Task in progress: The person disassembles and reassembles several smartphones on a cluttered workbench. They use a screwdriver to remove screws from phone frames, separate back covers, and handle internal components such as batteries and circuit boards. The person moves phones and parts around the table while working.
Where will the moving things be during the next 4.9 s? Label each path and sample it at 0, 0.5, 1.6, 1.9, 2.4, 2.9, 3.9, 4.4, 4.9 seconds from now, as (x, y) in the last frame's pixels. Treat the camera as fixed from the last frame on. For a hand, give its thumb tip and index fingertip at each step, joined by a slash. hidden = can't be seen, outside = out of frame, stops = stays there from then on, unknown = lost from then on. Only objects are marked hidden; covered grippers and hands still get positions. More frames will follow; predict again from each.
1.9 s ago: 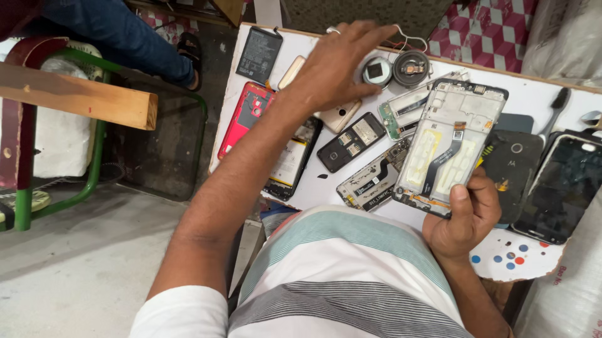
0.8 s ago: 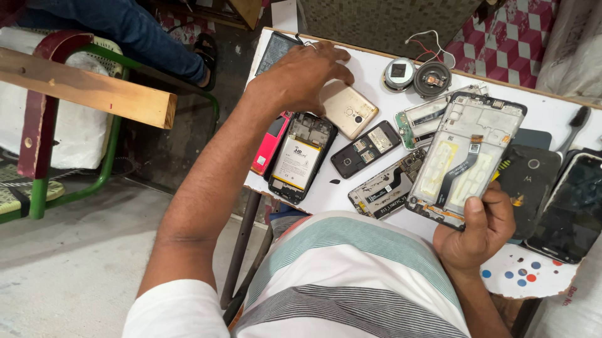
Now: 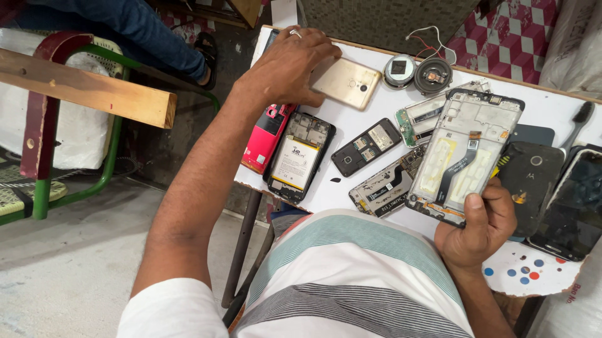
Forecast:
gold phone: (342, 81) (342, 61) stops
black phone battery: (272, 39) (272, 39) (271, 42) (329, 75) (344, 94) stops
red phone back cover: (266, 135) (266, 135) (266, 135) (266, 135) (266, 135) (253, 123) (257, 121) (248, 114) (249, 60)
blue-edged phone frame with orange ribbons: hidden hidden hidden hidden hidden (287, 96) (283, 101) (269, 117) (262, 70)
left hand: (315, 99)/(334, 51) (268, 26)/(259, 7) (274, 36)/(259, 33) (321, 67)/(322, 53) (254, 140)/(244, 93) (264, 146)/(241, 99) (269, 143)/(238, 111) (258, 129)/(257, 117) (256, 66)/(253, 57)

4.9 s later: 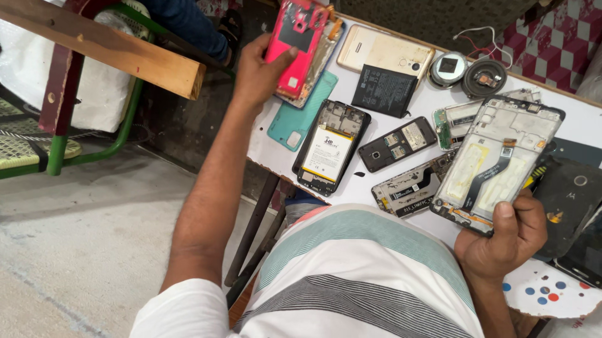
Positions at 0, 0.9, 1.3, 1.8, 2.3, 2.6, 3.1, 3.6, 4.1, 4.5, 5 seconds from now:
gray phone frame with black flex cable: (498, 163) (497, 163) (497, 165) (493, 165) (481, 156) (457, 158) (443, 154) (461, 161) (441, 158) (431, 162) (434, 156)
red phone back cover: (296, 45) (285, 105) (255, 70) (320, 61) stops
left hand: (297, 52)/(295, 43) (267, 104)/(267, 91) (241, 75)/(239, 59) (279, 68)/(275, 52) (364, 150)/(362, 119) (436, 186)/(434, 128) (430, 182)/(426, 135) (434, 200)/(433, 145) (452, 189)/(450, 160) (454, 166)/(454, 165) (428, 132)/(443, 137)
right hand: (503, 210)/(493, 206) (501, 210)/(491, 200) (501, 211)/(492, 204) (499, 210)/(489, 205) (483, 203)/(475, 198) (464, 201)/(458, 197) (434, 206)/(442, 183) (441, 207)/(443, 189) (440, 205)/(438, 193) (434, 211)/(433, 198) (443, 205)/(436, 185)

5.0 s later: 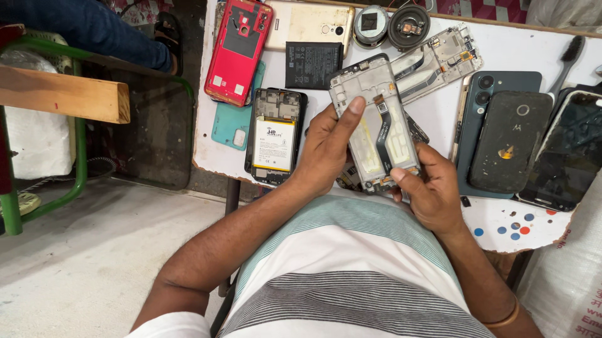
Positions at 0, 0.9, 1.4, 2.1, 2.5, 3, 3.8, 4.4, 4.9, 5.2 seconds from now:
gray phone frame with black flex cable: (375, 124) (378, 122) (363, 106) (365, 103) (366, 102) (365, 102) (383, 105) (379, 105) (375, 104) (328, 139)
yellow and black screwdriver: hidden hidden (405, 177) hidden hidden hidden hidden (410, 178) (424, 157) (434, 143)
left hand: (356, 103)/(379, 102) (324, 99)/(367, 110) (296, 92)/(347, 96) (300, 89)/(349, 95) (302, 89)/(350, 93) (302, 89)/(349, 95) (330, 112)/(372, 115) (330, 98)/(352, 94) (376, 167)/(370, 123) (372, 155)/(361, 110)
right hand: (397, 172)/(388, 153) (432, 158)/(397, 157) (425, 161)/(399, 163) (402, 169)/(395, 166) (400, 170)/(393, 165) (399, 171)/(393, 167) (402, 171)/(393, 164) (392, 182)/(396, 161) (391, 182)/(399, 162) (413, 167)/(412, 153)

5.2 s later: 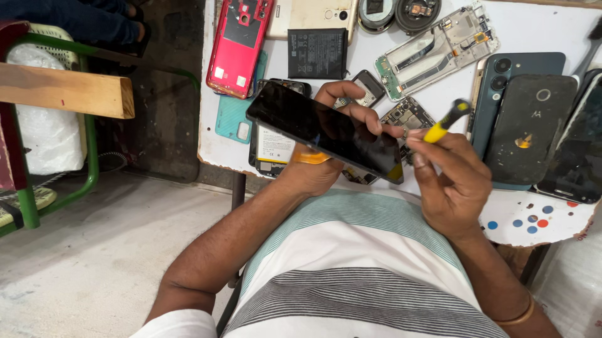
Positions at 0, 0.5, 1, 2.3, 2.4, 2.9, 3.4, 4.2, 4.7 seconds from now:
gray phone frame with black flex cable: (325, 130) (365, 74) (383, 83) (379, 75) (379, 75) (372, 69) (368, 72) (358, 65) (390, 96)
yellow and black screwdriver: (438, 130) (499, 166) (486, 147) (469, 172) (459, 176) (443, 178) (443, 175) (484, 171) (477, 170)
left hand: (372, 144)/(359, 97) (374, 136)/(370, 98) (385, 157)/(382, 108) (376, 123)/(375, 94) (377, 122)/(375, 92) (380, 126)/(370, 90) (382, 119)/(378, 98) (373, 124)/(364, 86) (387, 156)/(390, 112)
right hand: (416, 156)/(414, 141) (458, 161)/(568, 155) (449, 156)/(560, 142) (437, 161)/(500, 169) (436, 165)/(467, 162) (429, 166)/(459, 186) (433, 169)/(486, 198) (470, 163)/(544, 170) (493, 148)/(506, 130)

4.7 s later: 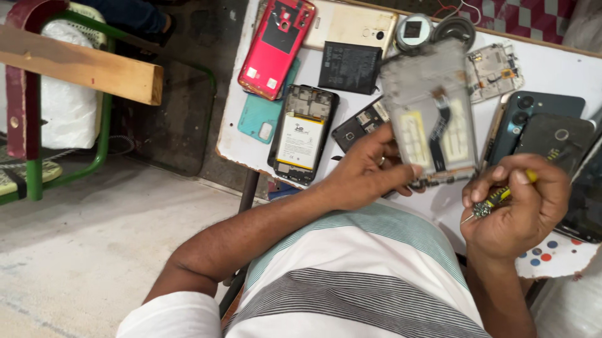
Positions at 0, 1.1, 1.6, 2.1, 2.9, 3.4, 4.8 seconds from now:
gray phone frame with black flex cable: (429, 113) hidden (296, 58) (279, 53) (279, 53) (279, 53) hidden
yellow and black screwdriver: (499, 195) (471, 171) (466, 172) (455, 147) (469, 145) (468, 158) (429, 164)
phone frame with black label and circuit board: (409, 164) (409, 164) (409, 164) (409, 164) (417, 165) (429, 188) (286, 66)
right hand: (518, 176)/(532, 160) (445, 170)/(442, 165) (425, 165)/(437, 150) (421, 160)/(429, 135) (428, 192)/(443, 134) (433, 198)/(446, 179) (393, 184)/(396, 160)

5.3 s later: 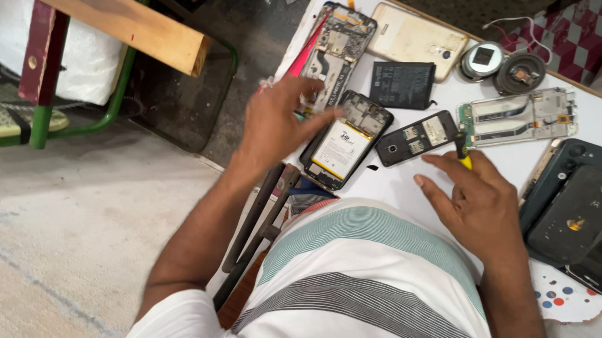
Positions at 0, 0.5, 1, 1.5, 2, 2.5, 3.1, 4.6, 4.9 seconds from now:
yellow and black screwdriver: (465, 160) (440, 137) (431, 112) (462, 130) (565, 223) (544, 226) (537, 232) (536, 238) (534, 239)
opened phone with white battery: (346, 141) (360, 143) (359, 146) (389, 136) (513, 181) (494, 189) (488, 195) stops
small black phone with exposed SIM slots: (417, 138) (406, 159) (412, 175) stops
black smartphone: hidden hidden hidden (346, 159) (364, 146) (322, 129) (315, 103) (336, 100) (347, 106)
left hand: (340, 116)/(317, 85) (351, 195)/(342, 143) (348, 197)/(343, 140) (356, 200)/(344, 132) (352, 194)/(340, 131) (307, 134)/(317, 141) (293, 101)/(315, 111) (336, 100)/(374, 99) (366, 128)/(371, 99)
right hand: (420, 183)/(429, 155) (398, 180)/(417, 135) (390, 139)/(409, 113) (434, 129)/(444, 123) (595, 198)/(556, 211) (569, 205)/(552, 207) (559, 210)/(549, 205) (557, 211)/(554, 210) (556, 212)/(551, 212)

